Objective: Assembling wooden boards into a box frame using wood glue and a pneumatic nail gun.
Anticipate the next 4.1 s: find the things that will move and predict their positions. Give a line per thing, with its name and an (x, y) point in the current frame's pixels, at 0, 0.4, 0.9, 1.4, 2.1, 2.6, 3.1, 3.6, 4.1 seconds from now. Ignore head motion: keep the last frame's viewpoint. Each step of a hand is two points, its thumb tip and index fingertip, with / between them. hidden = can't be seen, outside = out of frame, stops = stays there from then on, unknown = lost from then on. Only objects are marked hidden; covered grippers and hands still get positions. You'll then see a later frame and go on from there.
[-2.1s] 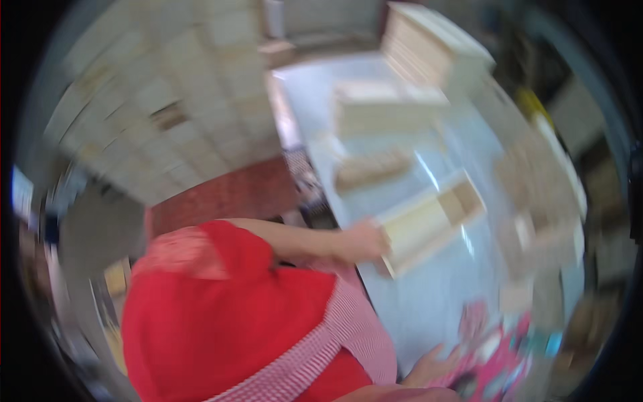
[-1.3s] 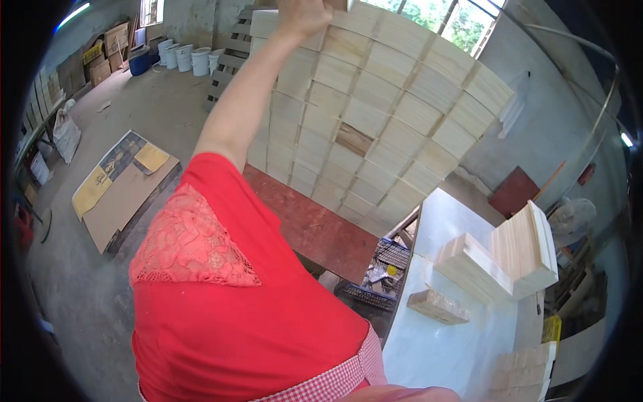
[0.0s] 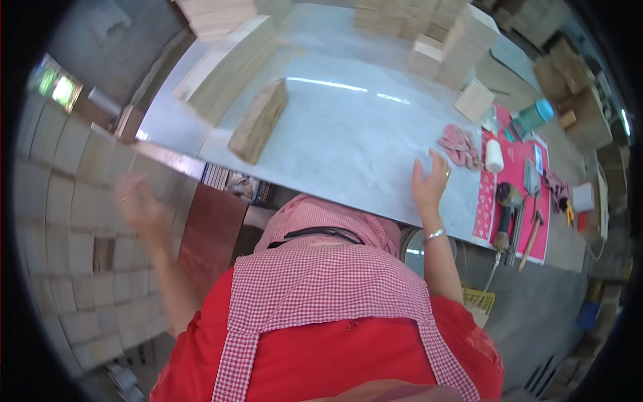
long wooden board: (221, 55) (221, 55) (221, 55) (235, 58) (294, 129) (302, 113) (291, 125) (301, 136) (308, 134)
small wooden end panel: (474, 99) (479, 106) (485, 111) (487, 111) (455, 153) (443, 166) (428, 172) (394, 169) (369, 173)
left hand: (138, 185)/(137, 181) (304, 130)/(305, 131) (242, 60)/(237, 74) (239, 66)/(212, 61) (291, 138)/(303, 105) (312, 106)/(314, 93) (334, 137)/(340, 110) (363, 168)/(381, 129) (371, 168)/(390, 128)
right hand: (418, 161)/(432, 149) (469, 105)/(499, 116) (473, 107)/(497, 117) (472, 104)/(499, 113) (431, 160)/(455, 136) (420, 180)/(445, 148) (408, 185)/(429, 150) (387, 181)/(402, 144) (375, 178)/(387, 140)

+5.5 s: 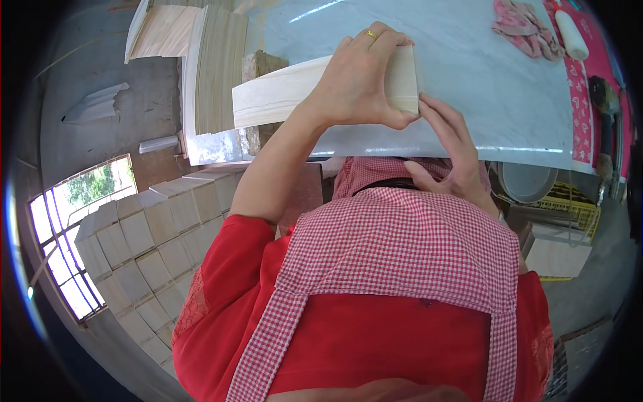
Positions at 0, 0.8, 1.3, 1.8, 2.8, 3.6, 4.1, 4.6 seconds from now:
small wooden end panel: (417, 80) (419, 80) (418, 82) (420, 85) (416, 107) (410, 112) hidden hidden
pneumatic nail gun: (606, 116) (606, 116) (606, 116) (606, 116) (539, 93) (499, 86) (461, 19) (456, 14)
left hand: (406, 110)/(409, 45) (406, 108)/(405, 45) (405, 107)/(404, 42) (409, 106)/(404, 43) (423, 113)/(408, 46) (419, 109)/(397, 51) (428, 106)/(401, 48) (430, 110)/(402, 48)
right hand: (414, 159)/(424, 101) (416, 157)/(421, 106) (408, 126)/(423, 54) (565, 132)/(580, 116) (544, 133)/(552, 90) (517, 139)/(525, 84) (500, 60)/(499, 24) (500, 47)/(492, 15)

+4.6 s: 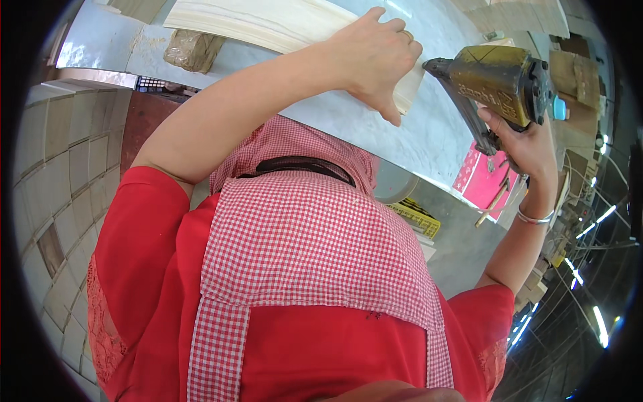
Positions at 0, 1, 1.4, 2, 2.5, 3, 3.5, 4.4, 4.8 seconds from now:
long wooden board: (296, 28) (401, 26) (348, 72) (369, 69) (369, 69) (353, 66) (352, 65) (360, 64) (364, 64)
small wooden end panel: (498, 54) (498, 54) (504, 56) (517, 113) (480, 130) (449, 165) (436, 136) (431, 129) (431, 129)
pneumatic nail gun: (492, 88) (493, 170) (489, 179) stops
left hand: (389, 110)/(401, 53) (385, 1)/(382, 3) (305, 65)/(310, 64) (356, 141)/(362, 116) (459, 136)/(457, 117) (403, 142)/(433, 108) (401, 146)/(442, 106) unknown
right hand: (484, 113)/(490, 93) (478, 170)/(495, 171) (482, 48)/(509, 77) (507, 113)/(509, 90) (472, 150)/(475, 130) (422, 167)/(459, 147) (410, 151)/(445, 115) (404, 147)/(438, 105) (404, 147)/(438, 105)

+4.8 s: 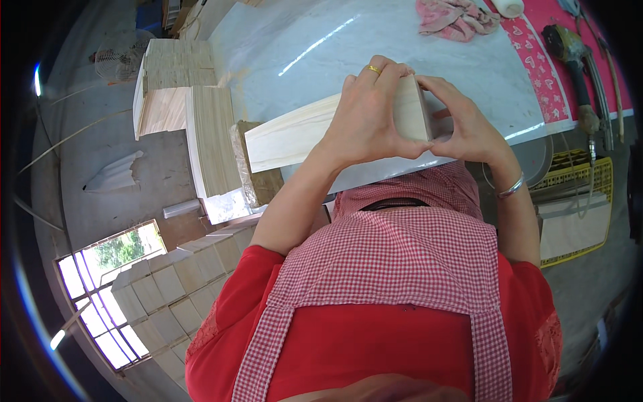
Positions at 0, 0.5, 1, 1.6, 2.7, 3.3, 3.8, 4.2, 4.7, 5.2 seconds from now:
small wooden end panel: (426, 109) (426, 111) (425, 114) (424, 110) hidden (298, 222) (298, 223) (297, 218) hidden hidden
pneumatic nail gun: (574, 66) (574, 66) (574, 66) (574, 66) (565, 50) (503, 118) (497, 114) (497, 110) (475, 45) (470, 32)
left hand: (419, 142)/(409, 74) (417, 142)/(407, 71) (418, 137)/(405, 72) (418, 134)/(404, 71) (420, 139)/(407, 74) (434, 129)/(417, 66) (433, 129)/(417, 65) (434, 129)/(416, 69) (436, 132)/(406, 78) (437, 136)/(408, 82)
right hand: (431, 144)/(417, 78) (429, 142)/(417, 76) (425, 165)/(425, 101) (423, 185)/(426, 130) (566, 83)/(576, 81) (515, 158)/(521, 104) (511, 160)/(515, 101) (510, 159)/(512, 98) (489, 90)/(493, 42) (483, 75)/(484, 29)

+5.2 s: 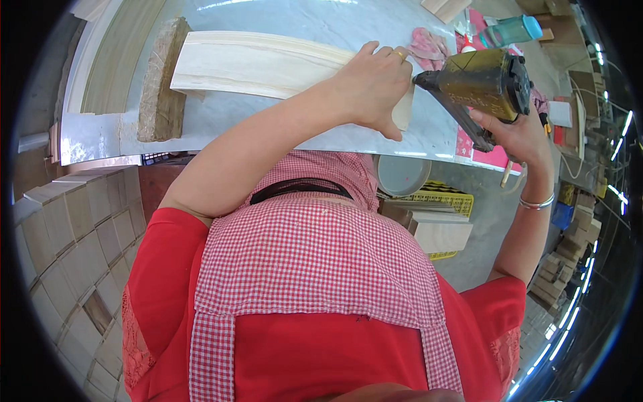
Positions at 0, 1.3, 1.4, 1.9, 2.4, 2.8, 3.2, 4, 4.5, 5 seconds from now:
long wooden board: (294, 68) (315, 94) (308, 93) (308, 89) (332, 99) (334, 103) (353, 101) (354, 109) (352, 103) (312, 97)
small wooden end panel: (194, 94) (222, 62) (219, 71) (216, 70) (243, 78) (248, 82) (255, 83) (259, 86) (256, 84) (220, 78)
small wooden end panel: hidden (413, 106) (405, 109) (406, 108) (428, 116) (442, 118) (456, 120) (450, 120) (450, 121) (420, 114)
pneumatic nail gun: (479, 86) (495, 132) stops
white glue bottle with red nozzle: (468, 48) (468, 48) (470, 61) (479, 63) (503, 77) (446, 52) (348, 81) (327, 89) (332, 48) (503, 99)
left hand: (392, 130)/(391, 79) (327, 121)/(331, 111) (323, 127)/(327, 110) (318, 120)/(320, 79) (339, 122)/(345, 85) (342, 126)/(342, 87) (355, 125)/(350, 87) (357, 127)/(353, 95) (355, 129)/(350, 91) (325, 119)/(323, 82)
right hand: (472, 113)/(482, 89) (477, 80)/(497, 80) (466, 64)/(487, 65) (470, 57)/(486, 68) (497, 73)/(509, 81) (437, 65)/(465, 55) (357, 88)/(384, 52) (329, 91)/(358, 58) (331, 45)/(361, 29) (513, 113)/(505, 96)

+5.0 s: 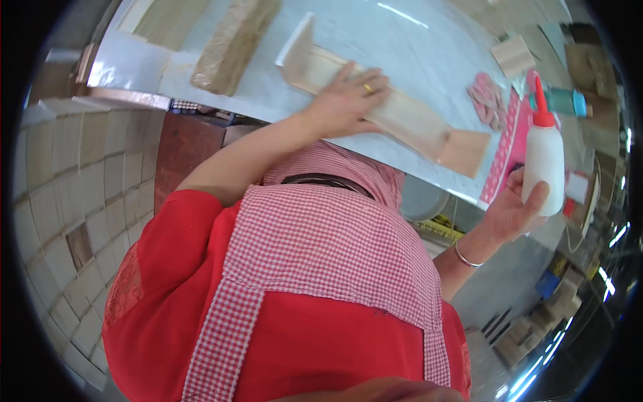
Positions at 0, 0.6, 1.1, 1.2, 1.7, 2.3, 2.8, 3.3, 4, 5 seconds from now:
white glue bottle with red nozzle: (544, 167) (507, 218) (517, 188) (519, 183) (505, 219) (512, 113) (519, 121) stops
right hand: (549, 181)/(544, 163) (519, 225)/(528, 213) (526, 190)/(536, 188) (528, 186)/(537, 184) (519, 222)/(528, 213) (513, 114)/(521, 124) (473, 110)/(489, 103) (457, 101)/(460, 102) (462, 100)/(462, 101) (425, 109)/(422, 137)

